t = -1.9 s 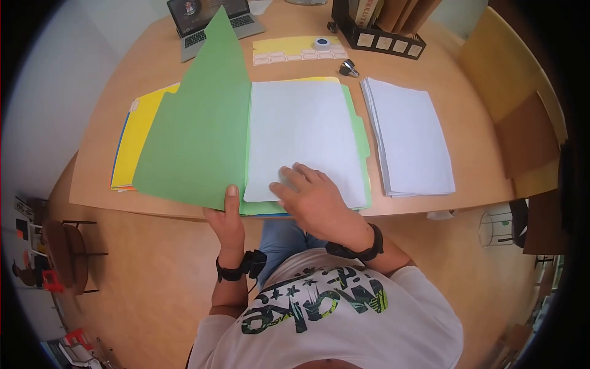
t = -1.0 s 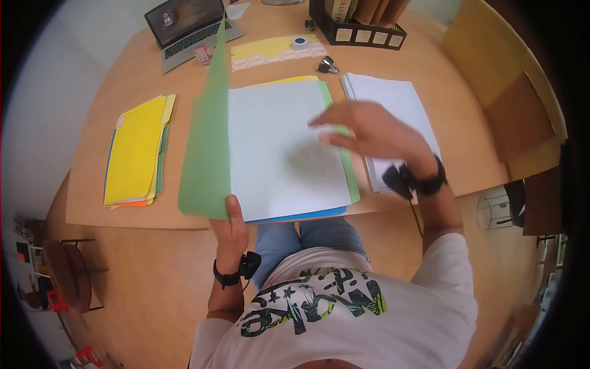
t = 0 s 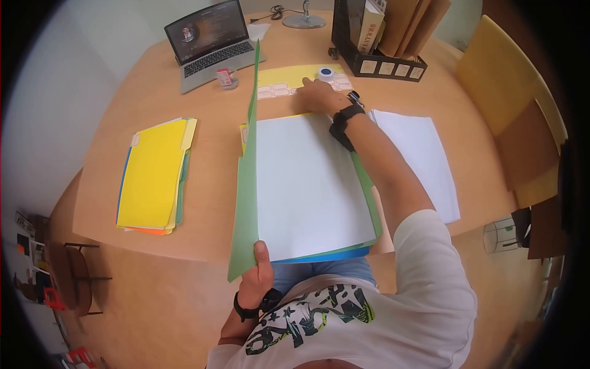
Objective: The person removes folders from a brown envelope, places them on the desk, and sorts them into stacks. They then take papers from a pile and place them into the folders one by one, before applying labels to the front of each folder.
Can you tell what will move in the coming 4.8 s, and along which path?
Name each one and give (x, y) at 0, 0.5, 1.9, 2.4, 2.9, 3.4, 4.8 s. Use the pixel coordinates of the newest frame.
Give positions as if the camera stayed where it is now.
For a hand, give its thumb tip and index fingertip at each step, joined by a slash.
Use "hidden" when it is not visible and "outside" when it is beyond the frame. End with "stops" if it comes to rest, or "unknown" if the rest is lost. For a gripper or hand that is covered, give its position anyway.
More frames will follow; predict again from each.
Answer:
green folder: (251, 184) (316, 189) (319, 189) (315, 188) (261, 188) (261, 186) (324, 202)
small black stamp: (354, 97) (354, 97) (354, 97) (354, 97) (353, 98) (312, 99) (354, 99)
left hand: (262, 245)/(256, 225) (290, 249)/(292, 221) (294, 250)/(294, 224) (288, 246)/(292, 225) (256, 248)/(252, 229) (253, 261)/(238, 236) (295, 260)/(298, 239)
right hand: (305, 99)/(305, 98) (336, 68)/(328, 65) (314, 154)/(316, 143) (364, 131)/(356, 133) (357, 107)/(364, 99) (321, 102)/(322, 102) (362, 105)/(359, 98)

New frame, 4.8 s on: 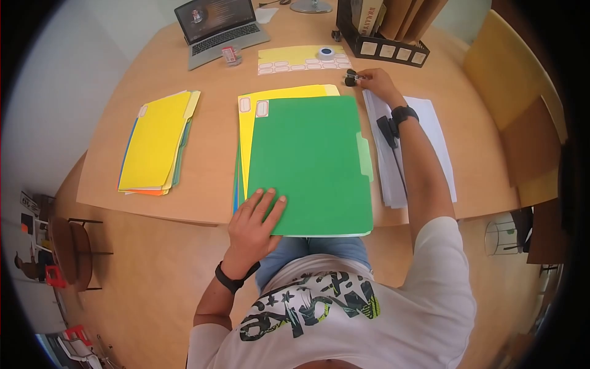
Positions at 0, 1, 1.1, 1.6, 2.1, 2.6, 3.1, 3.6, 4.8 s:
green folder: (311, 166) (149, 125) (156, 137) stops
yellow folder: (247, 129) (247, 129) (247, 129) (247, 129) (247, 129) (307, 152) (254, 151) (241, 153) (243, 150)
white paper sheet: hidden hidden hidden hidden (416, 152) (416, 148) (372, 109) (306, 158) (299, 157)
left hand: (279, 221)/(282, 198) (131, 178)/(135, 162) (134, 187)/(142, 172) (150, 192)/(148, 165) (315, 218)/(309, 193) (298, 204)/(301, 199) (222, 207)/(217, 195) (231, 200)/(234, 189) (240, 195)/(237, 190)
right hand: (359, 83)/(357, 77) (359, 129)/(354, 114) (357, 166)/(348, 145) (349, 209)/(345, 180) (397, 206)/(409, 179) (412, 193)/(416, 200) (368, 179)/(368, 162) (270, 219)/(265, 208) (353, 88)/(357, 76)

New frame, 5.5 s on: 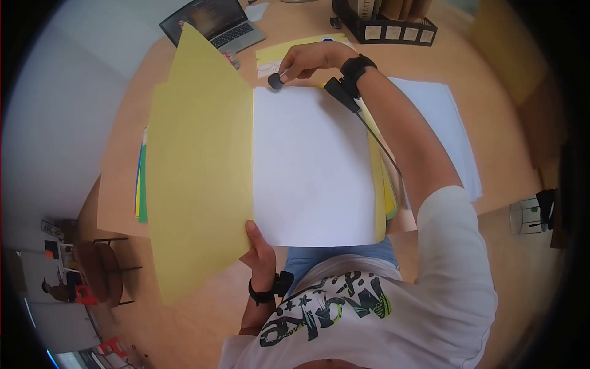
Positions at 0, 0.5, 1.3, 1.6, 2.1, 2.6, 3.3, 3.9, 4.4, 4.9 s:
small black stamp: (276, 81) (271, 86) (354, 69) stops
yellow folder: (247, 166) (249, 167) (318, 165) (315, 164) (308, 165) (308, 169) (309, 175) (323, 187) (320, 222) (288, 225)
left hand: (248, 223)/(241, 210) (248, 224)/(241, 211) (279, 235)/(276, 206) (289, 236)/(279, 208) (291, 236)/(276, 208) (289, 236)/(276, 209) (287, 237)/(278, 209) (268, 246)/(274, 226) (269, 286)/(279, 274) (282, 272)/(280, 255)
right hand: (281, 80)/(284, 81) (278, 86)/(278, 86) (365, 78)/(356, 70) (344, 54)/(331, 46) (312, 68)/(304, 67) (292, 92)/(263, 97) (294, 114)/(263, 112) (412, 216)/(414, 230) (388, 236)/(374, 249) (364, 255)/(358, 260)

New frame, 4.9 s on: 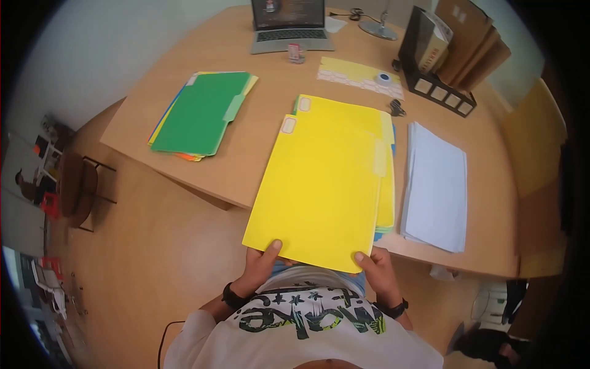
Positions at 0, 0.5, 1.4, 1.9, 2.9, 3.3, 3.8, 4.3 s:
yellow folder: (318, 189) (200, 102) (203, 109) (197, 107) stops
yellow folder: (346, 111) (346, 111) (346, 111) (346, 111) (294, 147) (285, 138) (287, 144) (287, 145)
white paper sheet: hidden hidden (439, 191) (439, 191) (462, 177) (344, 149) (342, 163) (344, 169)
left hand: (276, 243)/(279, 229) (163, 136)/(165, 130) (216, 145)/(205, 122) (333, 219)/(337, 191) (264, 193)/(269, 173) (252, 192)/(256, 176) (283, 189)/(284, 180) (276, 190)/(276, 176)
right hand: (355, 254)/(347, 259) (346, 263)/(340, 249) (358, 267)/(355, 256) (415, 241)/(431, 218) (460, 217)/(459, 203) (316, 213)/(314, 190) (303, 232)/(308, 199) (414, 121)/(418, 110)

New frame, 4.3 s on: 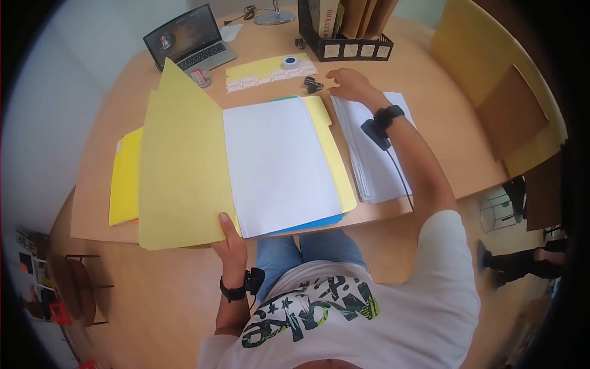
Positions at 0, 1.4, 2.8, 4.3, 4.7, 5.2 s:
small black stamp: (313, 85) (237, 103) (315, 87) stops
yellow folder: (223, 168) (224, 173) (283, 166) (284, 165) (283, 165) (284, 172)
left hand: (222, 215)/(219, 203) (224, 219)/(217, 203) (267, 225)/(256, 196) (273, 222)/(255, 196) (271, 222)/(256, 196) (263, 240)/(257, 215)
right hand: (329, 88)/(330, 77) (240, 100)/(242, 102) (323, 82)/(317, 78) (246, 124)/(228, 121) (255, 123)/(234, 118) (299, 129)/(308, 130)

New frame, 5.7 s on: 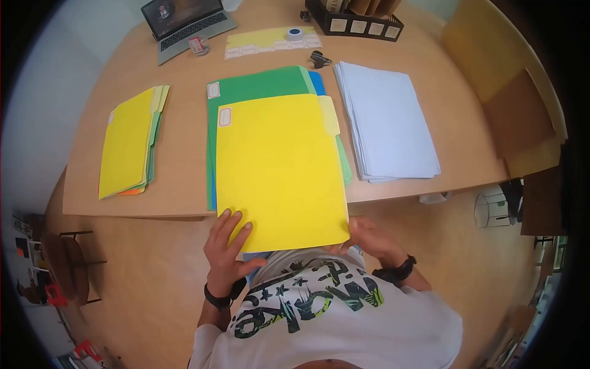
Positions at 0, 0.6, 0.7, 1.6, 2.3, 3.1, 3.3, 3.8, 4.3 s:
yellow folder: (281, 173) (246, 152) (218, 138) (131, 144) stops
green folder: (263, 85) (263, 85) (263, 85) (263, 85) (263, 85) (263, 85) (272, 137) (266, 134) (215, 142)
white paper sheet: hidden hidden hidden (384, 119) (384, 119) (384, 119) (386, 120) (388, 117) (300, 108)
left hand: (262, 250)/(249, 225) (221, 242)/(222, 227) (185, 234)/(181, 218) (110, 183)/(99, 192) (283, 362)/outside (281, 198)/(274, 171) (274, 195)/(271, 175) (257, 188)/(261, 166) (172, 204)/(178, 184)
right hand: (346, 220)/(329, 234) (308, 229)/(297, 205) (305, 230)/(288, 202) (318, 219)/(307, 201) (333, 225)/(324, 208) (384, 177)/(389, 159) (389, 174)/(390, 159) (391, 165)/(393, 151) (285, 186)/(270, 158)

